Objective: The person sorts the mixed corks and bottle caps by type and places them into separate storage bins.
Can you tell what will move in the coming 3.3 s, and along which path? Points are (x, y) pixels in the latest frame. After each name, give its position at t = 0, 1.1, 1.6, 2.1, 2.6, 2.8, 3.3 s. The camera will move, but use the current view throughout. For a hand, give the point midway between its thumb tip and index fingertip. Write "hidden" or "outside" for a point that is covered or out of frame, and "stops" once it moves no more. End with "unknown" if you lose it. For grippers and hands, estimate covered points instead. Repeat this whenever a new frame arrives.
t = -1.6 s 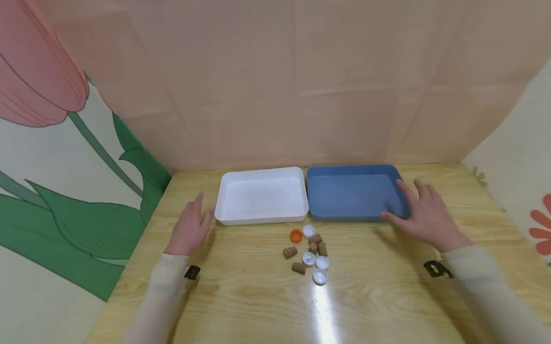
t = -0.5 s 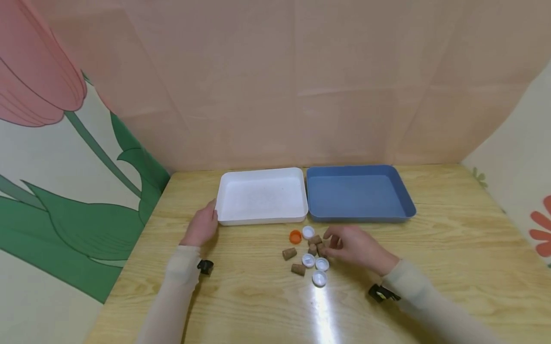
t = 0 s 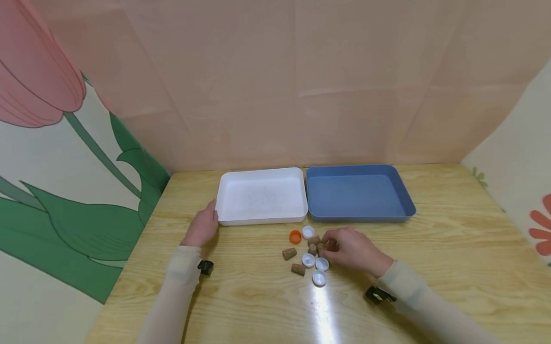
brown cork: (321, 248) (325, 240) (331, 226) (344, 202) (349, 186) (348, 186) (343, 187)
right hand: (332, 251) (338, 242) (343, 228) (355, 201) (360, 186) (357, 186) (354, 186)

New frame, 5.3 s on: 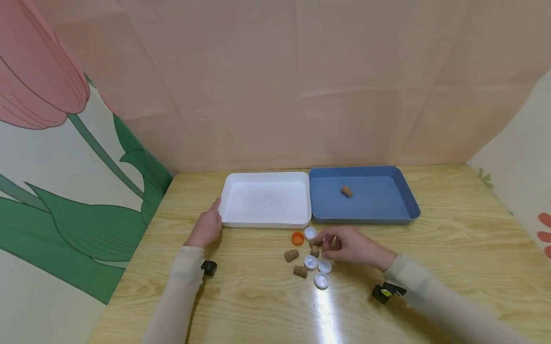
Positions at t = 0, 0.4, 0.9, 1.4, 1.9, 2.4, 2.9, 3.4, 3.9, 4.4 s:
white bottle cap: (325, 267) (325, 267) (325, 267) (325, 267) (325, 266) (325, 265) (325, 266) (330, 250) (321, 224) (299, 203)
right hand: (329, 250) (325, 253) (325, 253) (334, 261) (334, 265) (336, 268) (337, 269) (341, 253) (333, 228) (309, 204)

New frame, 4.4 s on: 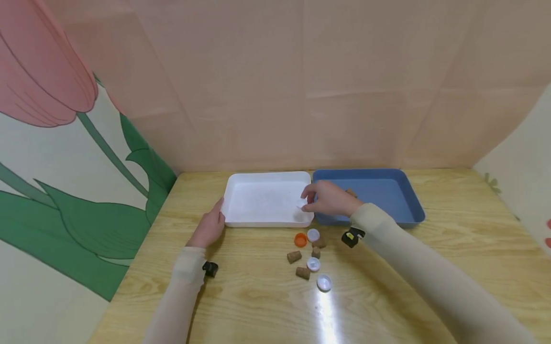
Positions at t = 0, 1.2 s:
white bottle cap: (302, 204) (279, 201)
right hand: (312, 205) (290, 200)

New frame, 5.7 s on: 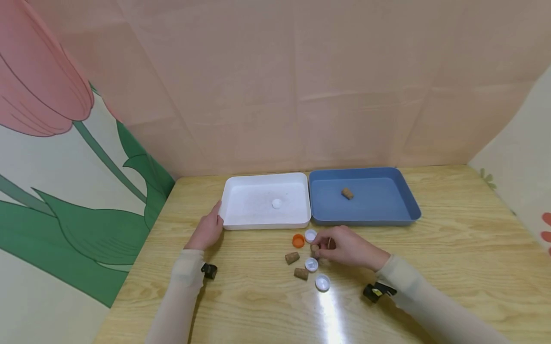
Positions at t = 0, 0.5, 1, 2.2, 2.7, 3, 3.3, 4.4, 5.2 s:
brown cork: (315, 250) (329, 236) (352, 214) (364, 193) (364, 192) (365, 192) (366, 191) hidden (387, 181)
right hand: (325, 252) (339, 236) (364, 212) (374, 189) (374, 187) (375, 187) (374, 187) (364, 201) (342, 254)

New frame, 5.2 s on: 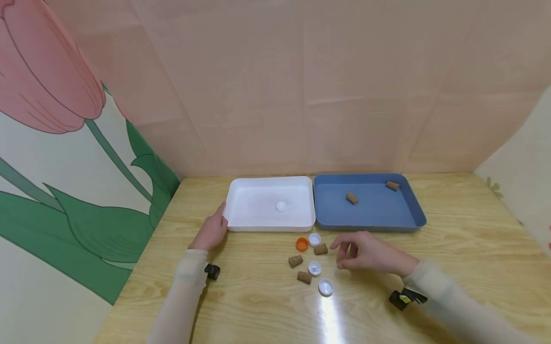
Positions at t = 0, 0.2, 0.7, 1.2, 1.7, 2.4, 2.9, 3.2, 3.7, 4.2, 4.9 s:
white bottle cap: (325, 288) (325, 288) (325, 288) (326, 287) (326, 287) (326, 284) (326, 253) (321, 234) (305, 217) (292, 208) (288, 214)
right hand: (345, 258) (342, 268) (338, 282) (338, 287) (338, 290) (337, 287) (335, 258) (332, 239) (315, 220) (301, 210) (301, 214)

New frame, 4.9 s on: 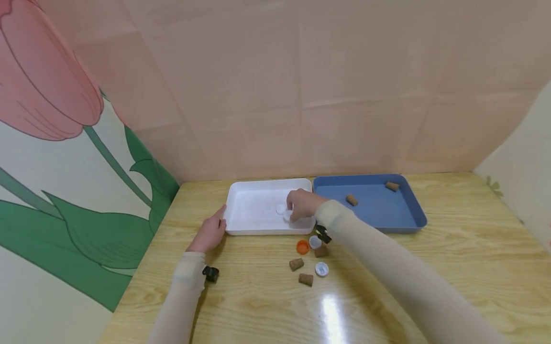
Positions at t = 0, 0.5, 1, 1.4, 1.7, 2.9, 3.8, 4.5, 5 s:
brown cork: (306, 279) (306, 279) (306, 279) (306, 279) (306, 279) (305, 279) (314, 268) (329, 246) (341, 229)
right hand: (301, 216) (298, 216) (299, 214) (300, 214) (305, 233) (319, 284) (327, 273) (342, 251) (354, 234)

